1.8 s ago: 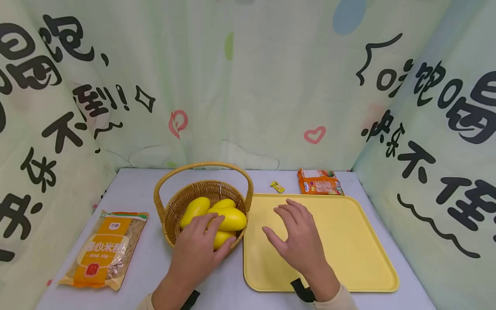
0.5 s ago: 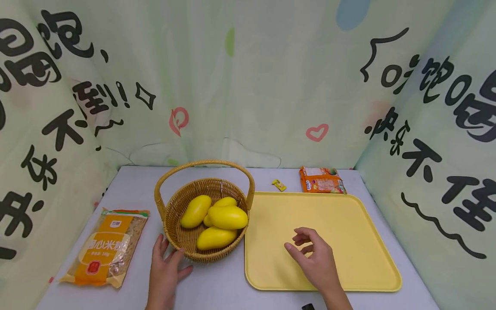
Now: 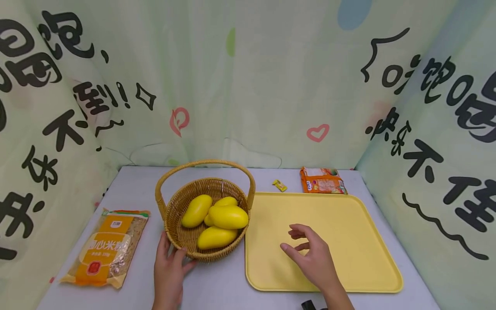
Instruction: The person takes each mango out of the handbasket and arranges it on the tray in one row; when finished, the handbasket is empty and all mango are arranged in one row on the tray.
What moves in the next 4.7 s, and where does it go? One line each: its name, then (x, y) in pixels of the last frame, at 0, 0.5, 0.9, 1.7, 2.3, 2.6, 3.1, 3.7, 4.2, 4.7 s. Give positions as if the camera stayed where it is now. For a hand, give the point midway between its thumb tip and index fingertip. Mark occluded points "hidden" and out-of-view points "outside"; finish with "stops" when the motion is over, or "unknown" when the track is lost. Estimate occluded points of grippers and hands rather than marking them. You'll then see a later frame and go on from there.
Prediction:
yellow mango: (229, 217) (229, 217) (229, 217) (225, 217) (225, 219) (226, 217) (239, 213) (273, 216) (283, 214) (270, 218)
right hand: (290, 233) (262, 222) (241, 215) (223, 219) (225, 219) (227, 217) (241, 211) (275, 207) (284, 202) (271, 209)

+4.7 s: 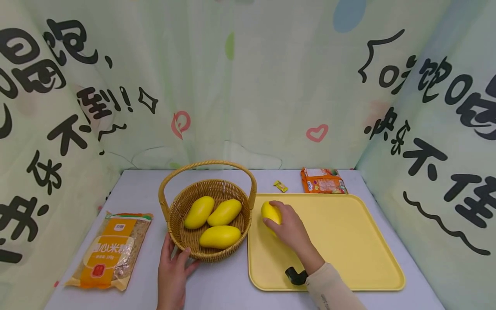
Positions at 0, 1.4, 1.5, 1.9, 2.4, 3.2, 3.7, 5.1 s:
yellow mango: (272, 218) (261, 228) (261, 228) (262, 228) (261, 222) stops
right hand: (273, 210) (266, 222) (266, 223) (271, 220) (287, 214) (282, 220) (256, 213) (218, 235)

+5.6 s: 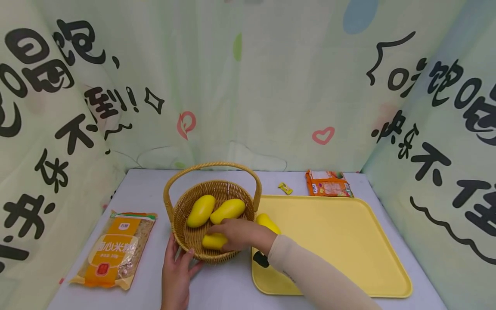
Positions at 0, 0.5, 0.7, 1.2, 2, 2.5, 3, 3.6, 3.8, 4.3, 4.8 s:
yellow mango: (219, 241) (214, 239) (212, 236) (214, 234) (238, 232) (261, 227) (274, 224) (300, 220) (306, 222) (302, 227) (294, 232)
right hand: (222, 240) (216, 237) (215, 233) (217, 229) (240, 219) (262, 215) (276, 212) (300, 207) (305, 208) (300, 213) (293, 221)

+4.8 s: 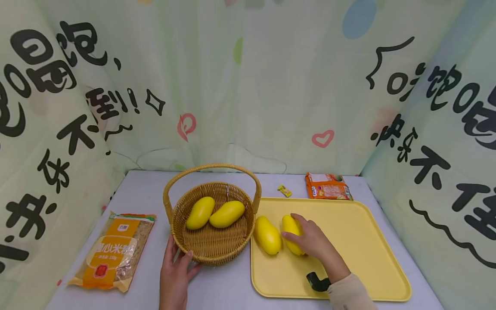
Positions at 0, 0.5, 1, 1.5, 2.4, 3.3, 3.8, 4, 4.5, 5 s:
yellow mango: (227, 214) (227, 214) (227, 214) (227, 214) (227, 214) (223, 217) (225, 224) (225, 226) (223, 230) (228, 221)
right hand: (292, 223) (291, 224) (304, 223) (290, 222) (235, 216) (227, 215) (229, 222) (231, 224) (228, 230) (231, 219)

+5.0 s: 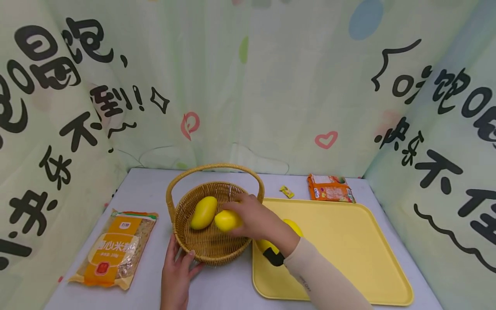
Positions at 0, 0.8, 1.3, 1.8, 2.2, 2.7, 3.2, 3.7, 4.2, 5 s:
yellow mango: (230, 221) (294, 225) (333, 231) (329, 236) (323, 239) (317, 237) stops
right hand: (233, 219) (292, 222) (333, 226) (330, 228) (323, 228) (321, 229) (323, 229) (329, 222) (308, 224) (233, 212)

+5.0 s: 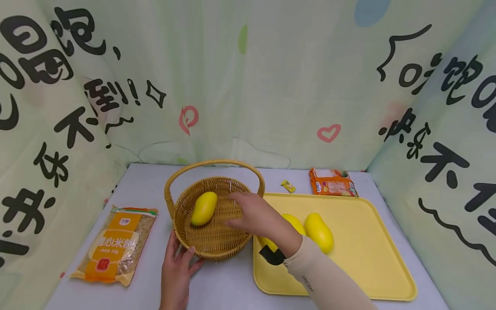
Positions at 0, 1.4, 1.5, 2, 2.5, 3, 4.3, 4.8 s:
yellow mango: (205, 208) (202, 212) (203, 212) (205, 211) (206, 212) (207, 208) (223, 219) (240, 230)
right hand: (233, 209) (204, 214) (205, 215) (208, 219) (209, 221) (209, 214) (226, 227) (241, 238)

